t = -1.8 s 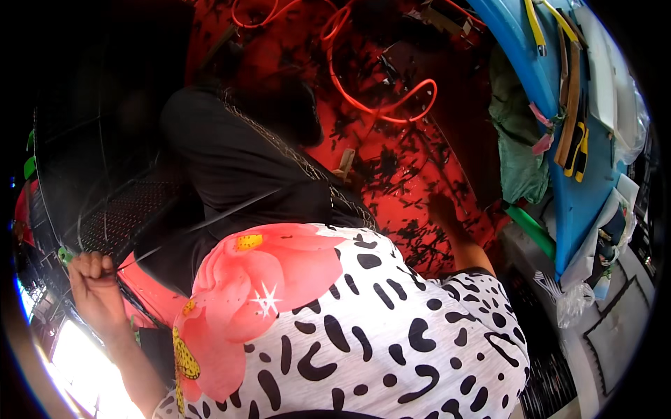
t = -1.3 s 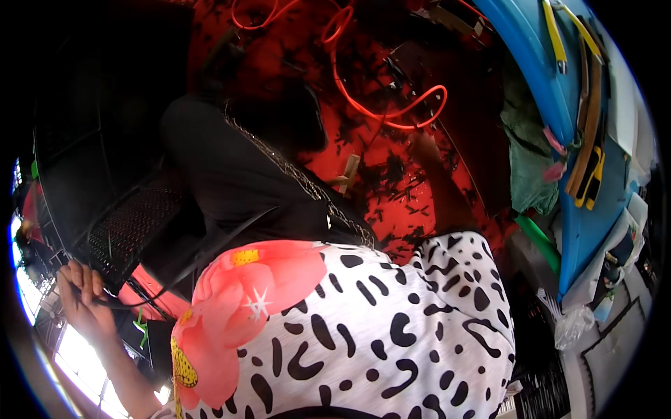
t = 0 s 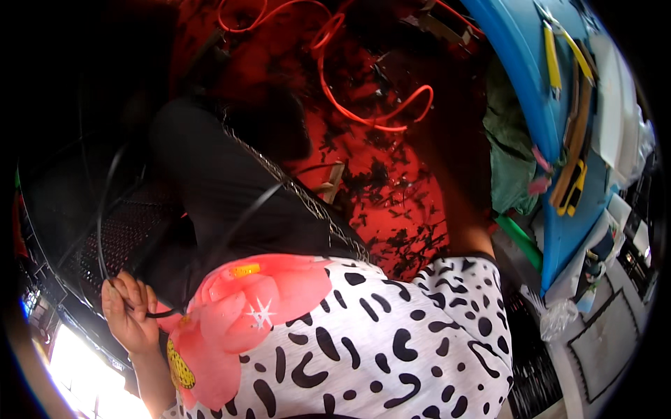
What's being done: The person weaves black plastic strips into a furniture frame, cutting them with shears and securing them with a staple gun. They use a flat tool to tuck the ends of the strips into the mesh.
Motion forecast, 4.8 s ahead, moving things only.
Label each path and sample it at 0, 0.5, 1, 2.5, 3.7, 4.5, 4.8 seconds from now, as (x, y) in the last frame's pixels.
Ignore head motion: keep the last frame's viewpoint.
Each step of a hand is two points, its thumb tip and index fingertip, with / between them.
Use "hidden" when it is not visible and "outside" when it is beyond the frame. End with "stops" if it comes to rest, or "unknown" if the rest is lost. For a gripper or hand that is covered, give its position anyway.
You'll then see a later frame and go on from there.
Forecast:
long black plastic strip: (128, 304) (119, 175) (108, 200) (101, 230) outside (133, 403) (115, 373)
left hand: (108, 285)/(123, 297) (93, 163)/(103, 182) (96, 179)/(105, 193) (97, 228)/(112, 240) outside/(104, 417) (138, 404)/(125, 393) (128, 390)/(124, 385)
right hand: (409, 134)/(409, 132) (323, 20)/(327, 17) (425, 144)/(427, 137) (304, 109)/(294, 82) (335, 306)/(325, 291) (129, 410)/(122, 405) (112, 393)/(109, 389)

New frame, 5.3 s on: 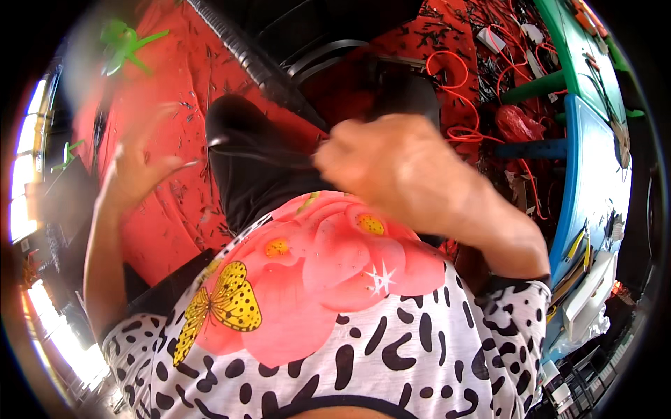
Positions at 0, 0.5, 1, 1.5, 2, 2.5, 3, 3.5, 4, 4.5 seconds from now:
long black plastic strip: (278, 157) (297, 174) (305, 173) (332, 160) (329, 142) (318, 130) (327, 125) (319, 135) (299, 70) (297, 5)
left hand: (160, 169)/(157, 120) (206, 186)/(206, 184) (274, 186)/(278, 141) (280, 173)/(273, 183) (272, 140)/(278, 130) (312, 138)/(316, 158) (318, 134)/(321, 156) (310, 144)/(316, 161) (247, 112)/(250, 117) (291, 30)/(291, 22)
right hand: (353, 170)/(353, 162) (394, 174)/(390, 163) (346, 169)/(348, 161) (398, 155)/(393, 149) (375, 150)/(377, 142) (337, 129)/(333, 127) (336, 125)/(339, 129) (329, 126)/(328, 128) (329, 83)/(329, 96) (333, 11)/(313, 18)

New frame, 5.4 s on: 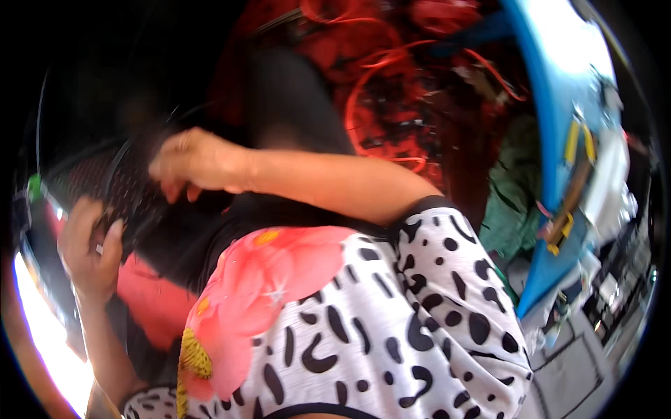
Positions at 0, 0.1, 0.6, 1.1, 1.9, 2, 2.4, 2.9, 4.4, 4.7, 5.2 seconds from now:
long black plastic strip: (110, 194) (109, 181) (88, 178) (75, 245) (76, 258) (77, 256) (78, 266) (84, 256) (96, 254) (92, 247) (86, 253)
flat pointed metal tool: hidden hidden hidden hidden (147, 265) (147, 261) (155, 265) (143, 266) (147, 265) (148, 261) (161, 240)
left hand: (108, 232)/(96, 220) (110, 215)/(102, 201) (91, 220)/(79, 197) (87, 276)/(82, 268) (89, 263)/(80, 253) (91, 262)/(80, 253) (94, 274)/(78, 267) (96, 264)/(83, 256) (119, 268)/(95, 252) (118, 262)/(95, 244) (116, 262)/(92, 251)
right hand: (151, 176)/(156, 185) (207, 167)/(207, 173) (567, 159)/(569, 152) (575, 170)/(582, 159) (154, 286)/(138, 255) (154, 281)/(138, 252) (168, 277)/(143, 262) (147, 276)/(135, 262) (147, 270)/(134, 248) (153, 267)/(126, 245) (170, 244)/(159, 242)

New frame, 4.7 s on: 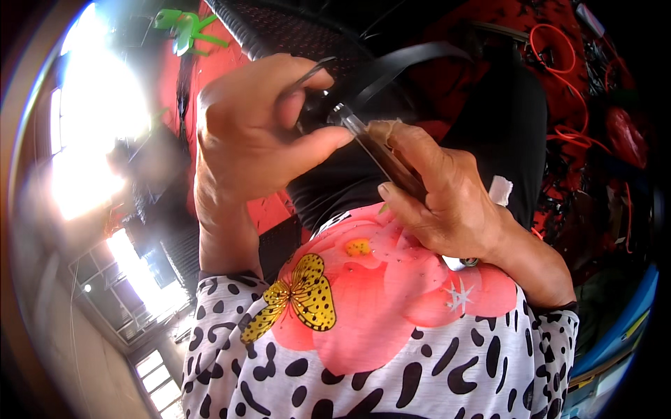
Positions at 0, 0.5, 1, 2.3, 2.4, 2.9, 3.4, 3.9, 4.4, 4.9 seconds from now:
long black plastic strip: (306, 75) (287, 73) (281, 78) (275, 92) (266, 99) (271, 87) (263, 90) (273, 100) (274, 90) (283, 102)
black plastic weaving strip: (404, 58) (404, 58) (396, 45) (435, 85) (426, 66) (469, 40) (382, 23) (381, 29) (396, 74) (330, 38)
flat pointed metal tool: (398, 173) (421, 161) (375, 121) (374, 92) (420, 37) (399, 89) (376, 95) (390, 140) (527, 26) (382, 91)
left hand: (330, 132)/(326, 76) (331, 130)/(317, 79) (321, 135)/(308, 87) (321, 133)/(307, 90) (328, 134)/(307, 97) (330, 126)/(303, 94) (330, 130)/(307, 94) (334, 131)/(310, 99) (330, 131)/(300, 99) (335, 136)/(311, 88)
right hand: (391, 184)/(379, 124) (433, 177)/(411, 160) (366, 127)/(343, 105) (360, 126)/(349, 108) (390, 93)/(381, 82) (383, 106)/(355, 63) (370, 135)/(348, 112) (392, 112)/(369, 89) (500, 44)/(493, 31) (376, 126)/(354, 99)

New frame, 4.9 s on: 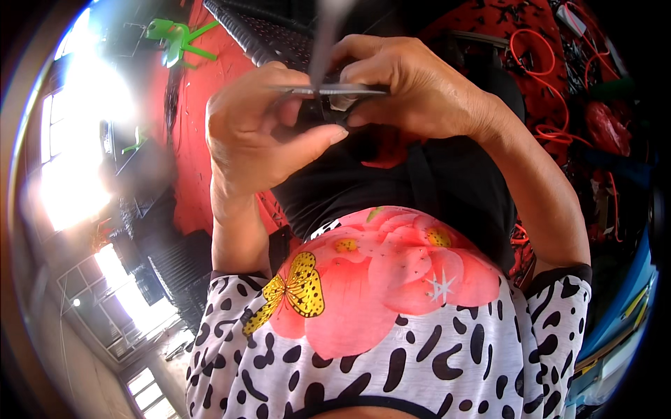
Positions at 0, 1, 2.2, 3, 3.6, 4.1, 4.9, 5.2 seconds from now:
long black plastic strip: (288, 96) (298, 84) (425, 32) (415, 25) (377, 45) (374, 70) (362, 63) (350, 69)
flat pointed metal tool: (367, 90) (393, 87) (436, 71) (426, 79) (478, 26) (482, 54) (438, 34) (402, 61)
left hand: (329, 126)/(312, 85) (337, 123)/(330, 86) (416, 56)/(395, 40) (422, 40)/(401, 28) (362, 66)/(356, 70) (355, 55)/(364, 63) (344, 54)/(343, 65) (321, 60)/(317, 69)
right hand: (363, 118)/(345, 96) (381, 98)/(379, 89) (425, 100)/(416, 100) (402, 91)/(399, 89) (404, 40)/(398, 8) (400, 63)/(402, 45) (381, 53)/(388, 48) (379, 69)/(371, 53)

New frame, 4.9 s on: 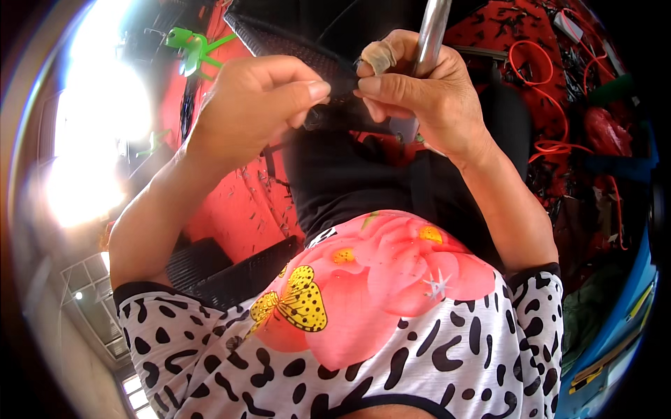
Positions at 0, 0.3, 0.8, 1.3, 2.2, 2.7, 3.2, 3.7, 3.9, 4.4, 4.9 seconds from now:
long black plastic strip: (342, 96) (334, 99) (368, 100) (389, 79) (412, 94) (425, 89) (418, 95) (403, 124) (408, 111) (413, 103) (422, 88)
flat pointed metal tool: (427, 58) (392, 86) (407, 78) (406, 58) (414, 70) (419, 66) (416, 75) (406, 99) (409, 87) (406, 89) (415, 77)
left hand: (323, 87)/(323, 97) (301, 92)/(299, 102) (349, 83)/(338, 92) (377, 63)/(365, 73) (406, 82)/(390, 86) (422, 75)/(410, 79) (414, 76)/(405, 82) (396, 108)/(379, 116) (403, 96)/(388, 102) (400, 92)/(385, 98) (417, 76)/(394, 79)
right hand: (361, 85)/(369, 79) (366, 97)/(358, 79) (382, 98)/(382, 98) (399, 84)/(395, 81) (414, 94)/(408, 90) (424, 87)/(415, 86) (419, 97)/(409, 96) (409, 120)/(386, 108) (412, 108)/(390, 97) (403, 110)/(386, 92) (416, 94)/(412, 91)

